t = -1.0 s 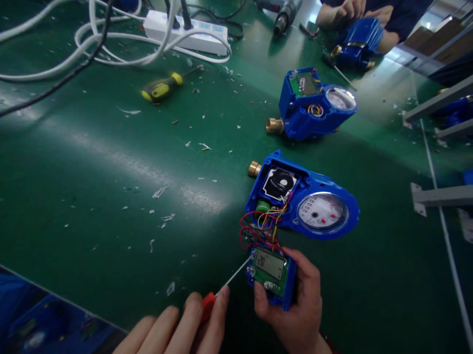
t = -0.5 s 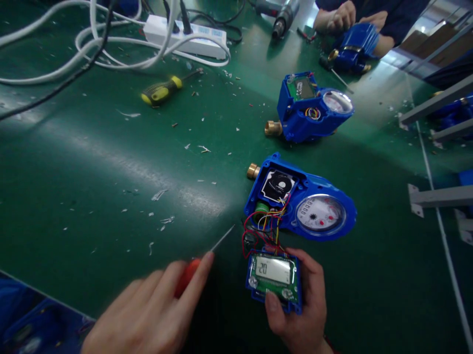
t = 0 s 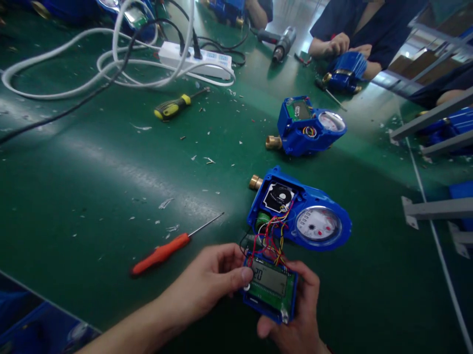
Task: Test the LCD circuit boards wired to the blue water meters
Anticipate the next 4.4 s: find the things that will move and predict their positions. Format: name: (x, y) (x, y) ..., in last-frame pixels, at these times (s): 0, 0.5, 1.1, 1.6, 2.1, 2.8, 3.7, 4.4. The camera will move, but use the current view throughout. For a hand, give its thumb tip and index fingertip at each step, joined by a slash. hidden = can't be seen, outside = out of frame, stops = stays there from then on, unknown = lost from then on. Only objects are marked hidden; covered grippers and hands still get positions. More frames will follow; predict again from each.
LCD circuit board in blue casing: (270, 286) (281, 270) (281, 248) (280, 257) (282, 262) (288, 272) (279, 265) (279, 265)
left hand: (256, 273)/(257, 272) (282, 259)/(284, 256) (281, 232)/(274, 237) (278, 241)/(267, 247) (270, 267)/(270, 251) (272, 265)/(279, 249) (272, 247)/(270, 242) (270, 250)/(265, 246)
right hand: (262, 340)/(289, 266) (279, 289)/(298, 253) (284, 245)/(287, 229) (281, 253)/(284, 237) (285, 258)/(288, 241) (270, 295)/(312, 249) (257, 296)/(298, 251) (264, 308)/(297, 249)

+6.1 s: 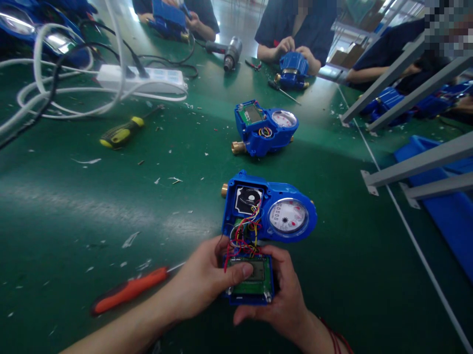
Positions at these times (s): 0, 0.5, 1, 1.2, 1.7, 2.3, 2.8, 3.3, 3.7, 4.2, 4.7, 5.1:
LCD circuit board in blue casing: (249, 278) (249, 279) (250, 278) (253, 276) (260, 279) (261, 282) (261, 279) (258, 275) stops
left hand: (255, 268)/(253, 248) (253, 267)/(253, 247) (248, 268)/(248, 254) (243, 272)/(247, 256) (239, 284)/(250, 262) (241, 278)/(254, 261) (243, 279)/(256, 268) (249, 271)/(247, 268) (248, 270)/(247, 263) (244, 264)/(243, 264) (243, 260)/(241, 263) (244, 259)/(241, 262)
right hand: (237, 331)/(263, 252) (237, 332)/(263, 253) (239, 331)/(265, 252) (243, 329)/(268, 251) (246, 324)/(275, 253) (246, 326)/(281, 257) (246, 322)/(279, 255) (244, 305)/(270, 251) (245, 310)/(270, 248) (244, 317)/(269, 250) stops

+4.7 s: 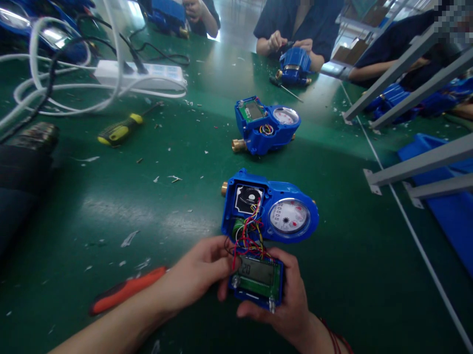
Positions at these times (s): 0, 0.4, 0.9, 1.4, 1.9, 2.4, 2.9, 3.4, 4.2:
LCD circuit board in blue casing: (256, 277) (256, 278) (256, 277) (257, 280) (255, 279) (256, 280) (256, 280) (249, 293) (247, 296)
left hand: (243, 260)/(241, 263) (244, 259)/(241, 262) (245, 260)/(241, 262) (246, 269)/(242, 267) (244, 264)/(244, 268) (243, 266)/(246, 269) (244, 265)/(245, 268) (257, 285)/(260, 269) (263, 293)/(263, 278)
right hand: (243, 322)/(269, 254) (242, 321)/(269, 254) (244, 322)/(269, 252) (249, 338)/(267, 251) (239, 324)/(263, 252) (239, 320)/(261, 255) (238, 321)/(261, 254) (233, 333)/(259, 261) (229, 336)/(256, 265)

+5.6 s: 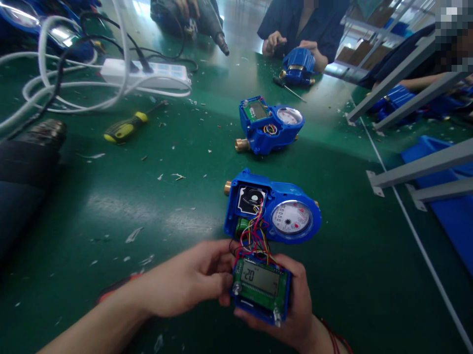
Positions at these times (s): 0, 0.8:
left hand: (242, 284)/(256, 267) (239, 273)/(242, 282)
right hand: (244, 314)/(274, 259) (240, 298)/(263, 258)

